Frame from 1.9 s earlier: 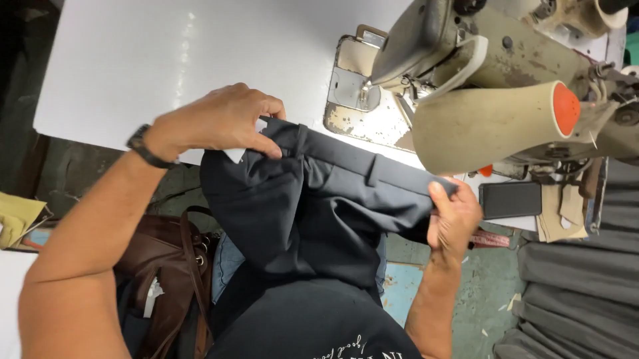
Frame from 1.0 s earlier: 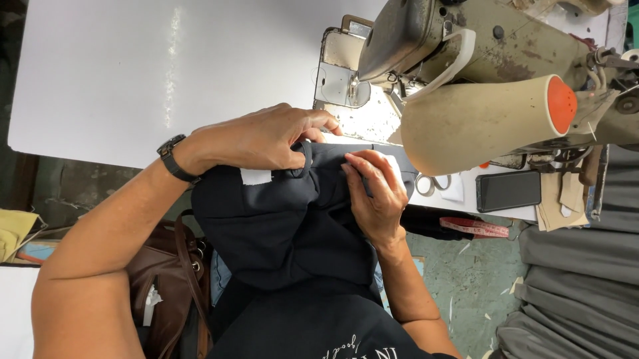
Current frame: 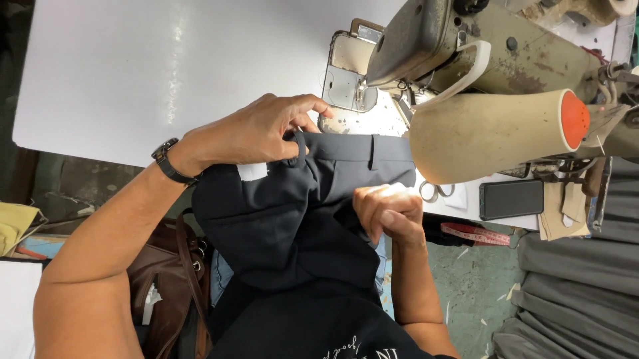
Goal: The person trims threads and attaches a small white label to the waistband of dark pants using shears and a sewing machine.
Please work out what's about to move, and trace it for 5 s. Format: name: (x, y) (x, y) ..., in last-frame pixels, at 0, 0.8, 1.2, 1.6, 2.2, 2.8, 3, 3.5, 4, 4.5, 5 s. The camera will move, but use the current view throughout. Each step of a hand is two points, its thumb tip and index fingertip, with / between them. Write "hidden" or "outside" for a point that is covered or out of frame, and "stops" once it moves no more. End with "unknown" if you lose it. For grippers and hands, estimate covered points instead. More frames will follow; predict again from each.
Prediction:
dark pants: (297, 212) (299, 219) (304, 222) (308, 228) (308, 229) (312, 231) (312, 230) (309, 230) (309, 227) (314, 225) (316, 227)
left hand: (293, 149)/(331, 119) (317, 172)/(339, 140) (313, 162)/(327, 149) (327, 164)/(329, 163) (337, 163)/(344, 156) (347, 163)/(342, 150) (357, 171)/(348, 156) (348, 172)/(347, 145) (343, 174)/(342, 163) (316, 163)/(319, 171) (320, 157)/(337, 139)
right hand: (381, 221)/(371, 242) (342, 182)/(346, 173) (348, 171)/(351, 164) (348, 172)/(351, 172) (349, 177)/(353, 172) (350, 174)/(355, 168) (348, 174)/(350, 162) (346, 174)/(349, 163) (348, 173)/(350, 163) (337, 176)/(340, 165) (344, 174)/(346, 167)

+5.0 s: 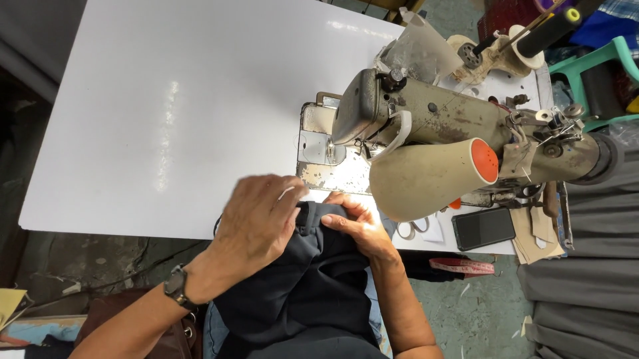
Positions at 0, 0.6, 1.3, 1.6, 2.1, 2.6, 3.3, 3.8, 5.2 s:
dark pants: (300, 274) (284, 273) (287, 261) (285, 263) (284, 268) stops
left hand: (294, 208)/(306, 191) (293, 217)/(301, 185) (303, 210)/(310, 170) (303, 213)/(310, 171) (304, 222)/(311, 178) (285, 217)/(300, 180) (285, 227)/(283, 222) (279, 233)/(271, 213) (282, 222)/(279, 218)
right hand: (320, 221)/(321, 214) (297, 223)/(312, 192) (322, 197)/(326, 193) (317, 203)/(323, 197) (320, 207)/(317, 207) (312, 218)/(316, 200) (358, 218)/(358, 211) (344, 210)/(350, 201) (311, 229)/(312, 227)

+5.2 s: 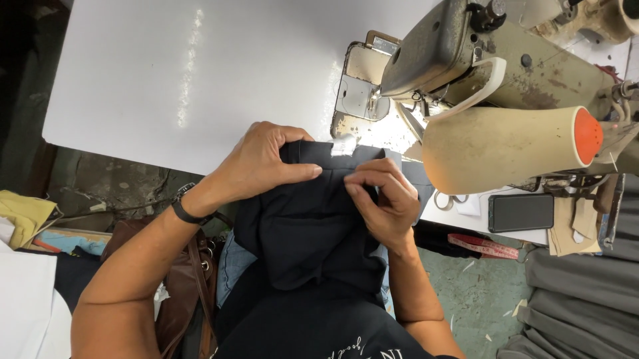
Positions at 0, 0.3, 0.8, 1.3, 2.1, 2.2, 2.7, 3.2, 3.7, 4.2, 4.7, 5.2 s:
left hand: (316, 169)/(312, 164) (315, 169)/(317, 163) (300, 138)/(324, 125) (344, 165)/(353, 163) (350, 160)/(355, 156) (341, 153)/(352, 151) (338, 158)/(341, 163) (341, 150)/(343, 149) (327, 154)/(335, 168) (321, 150)/(322, 165) (329, 141)/(323, 151) (344, 136)/(334, 145)
right hand: (348, 181)/(349, 179) (365, 172)/(373, 168) (363, 168)/(375, 138) (367, 165)/(369, 142) (365, 163)/(369, 142) (364, 162)/(368, 142) (365, 154)/(364, 138) (368, 154)/(368, 144) (365, 152)/(368, 142) (337, 184)/(349, 136) (340, 171)/(352, 138) (352, 157)/(363, 126)

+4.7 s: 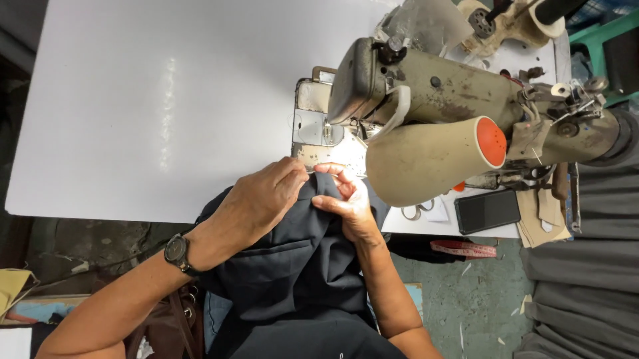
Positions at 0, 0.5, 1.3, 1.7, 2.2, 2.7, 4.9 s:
dark pants: (290, 254) (289, 247) (304, 247) (299, 246) (313, 225) (310, 230) (168, 165)
left hand: (290, 178)/(286, 187) (302, 171)/(295, 181) (274, 194)/(300, 198) (277, 193)/(299, 188) (301, 185)/(300, 189) (309, 215)/(307, 188) unknown
right hand: (311, 201)/(319, 168) (321, 187)/(328, 156) (314, 207)/(320, 180) (311, 209)/(316, 184) (316, 207)/(317, 181) (322, 209)/(321, 183) (311, 188)/(307, 160)

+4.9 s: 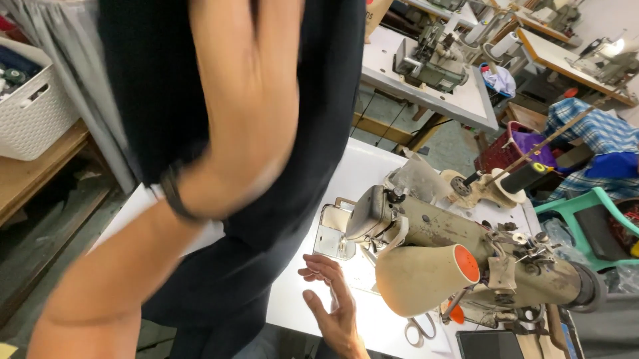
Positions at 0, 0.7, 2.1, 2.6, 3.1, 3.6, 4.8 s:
dark pants: (250, 229) (236, 242) (242, 251) (242, 253) (247, 254) stops
left hand: outside/(254, 32) (271, 209)/(259, 186) (254, 206)/(249, 194) (257, 213)/(253, 197) (261, 213)/(257, 198) stops
right hand: (305, 289)/(306, 264) (256, 226)/(255, 214) (280, 233)/(270, 227) (282, 233)/(272, 229) (267, 213)/(265, 207) (267, 215)/(268, 211) (277, 216)/(277, 215)

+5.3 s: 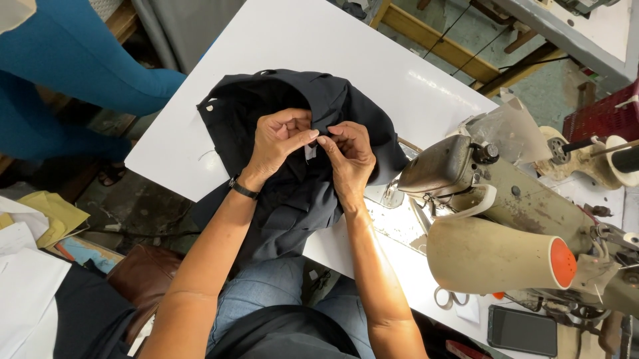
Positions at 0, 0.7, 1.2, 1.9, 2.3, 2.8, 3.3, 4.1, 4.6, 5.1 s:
dark pants: (298, 175) (289, 173) (290, 179) (294, 178) (292, 174) (293, 172) (288, 168) (295, 169) (301, 142) (293, 164)
left hand: (320, 134)/(317, 117) (319, 134)/(316, 113) (325, 142)/(323, 137) (328, 140)/(320, 141) (312, 136)/(315, 118) (317, 133)/(317, 112) (310, 131)/(310, 110) (315, 140)/(313, 125) (328, 37)/(350, 12) (321, 105)/(320, 67)
right hand: (321, 134)/(332, 127) (323, 128)/(326, 132) (337, 124)/(335, 133) (343, 125)/(343, 129) (321, 138)/(324, 124) (317, 144)/(318, 122) (306, 145)/(310, 126) (316, 136)/(324, 129) (333, 133)/(334, 129) (328, 132)/(327, 131)

